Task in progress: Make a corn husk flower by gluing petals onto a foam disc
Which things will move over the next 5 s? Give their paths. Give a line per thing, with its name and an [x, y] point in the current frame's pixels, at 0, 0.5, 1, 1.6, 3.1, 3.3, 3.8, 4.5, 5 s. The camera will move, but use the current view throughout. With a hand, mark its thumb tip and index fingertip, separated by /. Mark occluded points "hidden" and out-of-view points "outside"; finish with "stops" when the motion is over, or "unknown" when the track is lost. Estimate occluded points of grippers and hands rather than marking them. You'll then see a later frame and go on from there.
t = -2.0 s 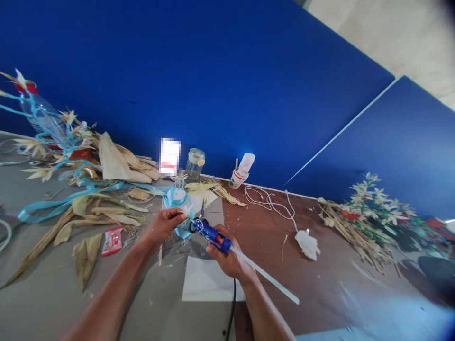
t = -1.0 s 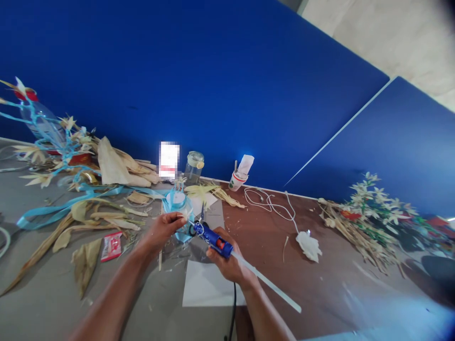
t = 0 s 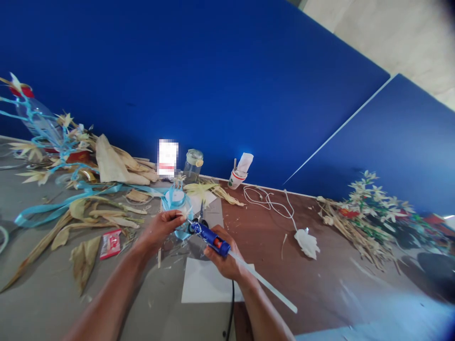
blue hot glue gun: [210, 238] [210, 239] [210, 238] [212, 238] [209, 239] [211, 239] [216, 232] [219, 231] [226, 237]
right hand: [205, 248]/[210, 247] [204, 249]/[210, 250] [204, 249]/[210, 248] [205, 248]/[212, 248] [203, 249]/[209, 249] [205, 248]/[211, 249] [209, 242]/[214, 241] [225, 231]/[223, 222] [187, 226]/[190, 221]

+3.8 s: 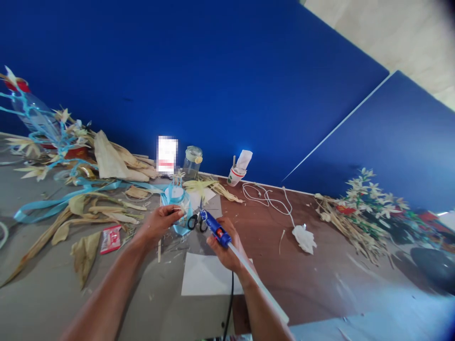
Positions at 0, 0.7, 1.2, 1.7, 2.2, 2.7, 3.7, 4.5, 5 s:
blue hot glue gun: [215, 227] [218, 227] [225, 231] stops
small corn husk flower: [184, 208] [186, 213] [186, 215] [190, 214] stops
left hand: [186, 211]/[184, 215] [188, 216]/[184, 220] [190, 216]/[187, 220] [193, 218]/[192, 220] [195, 219]/[194, 219] [196, 220]/[193, 219] [195, 217]/[192, 221] [194, 216]/[191, 221] [198, 220]/[193, 222]
right hand: [209, 237]/[213, 236] [224, 227]/[222, 218] [187, 221]/[189, 217] [193, 220]/[191, 219] [197, 219]/[191, 220] [197, 221]/[199, 215] [196, 220]/[197, 218] [200, 219]/[198, 217] [200, 221]/[197, 224]

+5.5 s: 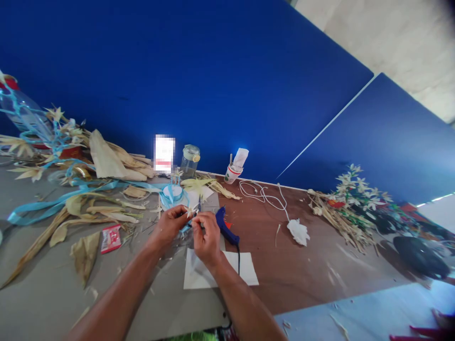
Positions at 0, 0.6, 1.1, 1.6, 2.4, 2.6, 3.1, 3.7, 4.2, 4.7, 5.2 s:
small corn husk flower: [191, 213] [192, 214] [196, 213] [198, 210] [199, 210] [202, 208] [205, 206] [199, 212] [194, 211] [199, 210] [198, 209]
left hand: [195, 214]/[190, 218] [197, 215]/[194, 220] [200, 216]/[200, 218] [199, 214]/[196, 217] [197, 214]/[196, 216] [194, 211]/[193, 212] [189, 210]/[192, 208] [203, 218]/[202, 214] [197, 215]/[194, 216] [201, 220]/[199, 221] [200, 216]/[198, 219]
right hand: [196, 224]/[192, 225] [196, 214]/[193, 220] [198, 211]/[196, 221] [200, 213]/[199, 220] [200, 209]/[198, 221] [200, 211]/[202, 222] [205, 208]/[204, 219] [199, 213]/[198, 219] [195, 214]/[197, 213] stops

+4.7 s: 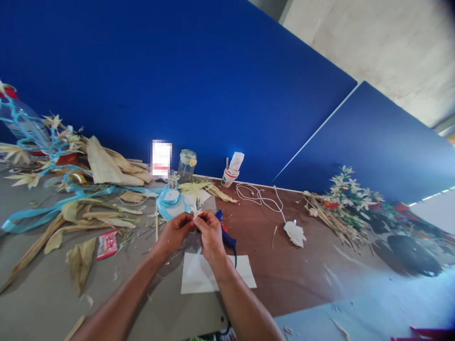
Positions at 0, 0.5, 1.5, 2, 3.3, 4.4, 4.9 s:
blue hot glue gun: [224, 233] [224, 233] [214, 225] [214, 216] [204, 225] stops
small corn husk flower: [196, 213] [195, 212] [186, 211] stops
left hand: [198, 223]/[196, 224] [196, 219]/[195, 222] [186, 214]/[186, 216] [186, 214]/[184, 216] [187, 215]/[186, 216] stops
right hand: [195, 217]/[199, 217] [195, 217]/[196, 216] [220, 233]/[218, 223] [208, 229]/[208, 222] [197, 236]/[199, 233] [198, 236]/[201, 238] [197, 236]/[201, 237]

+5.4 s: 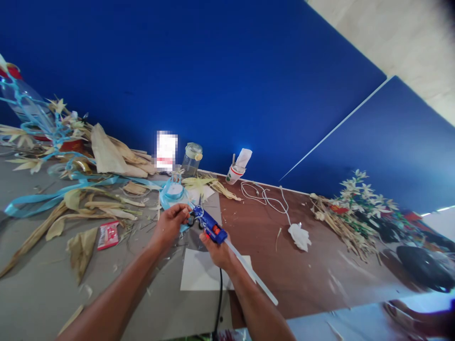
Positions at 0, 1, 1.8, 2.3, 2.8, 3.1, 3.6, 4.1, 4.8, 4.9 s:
blue hot glue gun: [210, 224] [212, 225] [212, 224] [213, 226] [216, 220] [215, 224] [225, 234] stops
small corn husk flower: [191, 206] [192, 205] [192, 204] [189, 204] [184, 202] [184, 202] [192, 206] [203, 204] [208, 201] [209, 202]
left hand: [192, 209]/[192, 211] [192, 209]/[192, 211] [191, 208]/[191, 211] [189, 206]/[188, 209] [184, 204]/[184, 205] [185, 204]/[185, 205] [194, 211]/[194, 214] [190, 208]/[190, 209] [187, 207]/[191, 209] [192, 213]/[194, 213]
right hand: [201, 233]/[204, 233] [202, 232]/[205, 235] [203, 233]/[205, 236] [203, 237]/[206, 231] [217, 232]/[218, 220] [219, 229]/[219, 217] [192, 211]/[194, 207] [204, 205]/[204, 209] [209, 207]/[211, 211] [209, 207]/[211, 209]

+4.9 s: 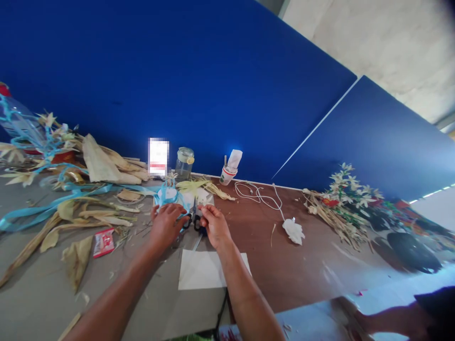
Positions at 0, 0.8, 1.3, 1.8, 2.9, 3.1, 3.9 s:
small corn husk flower: [201, 204] [198, 211] [193, 210] [191, 210] [185, 211] stops
right hand: [201, 208]/[203, 211] [196, 211]/[199, 214] [193, 213]/[193, 216] [193, 214]/[192, 217] [191, 217]/[188, 220] stops

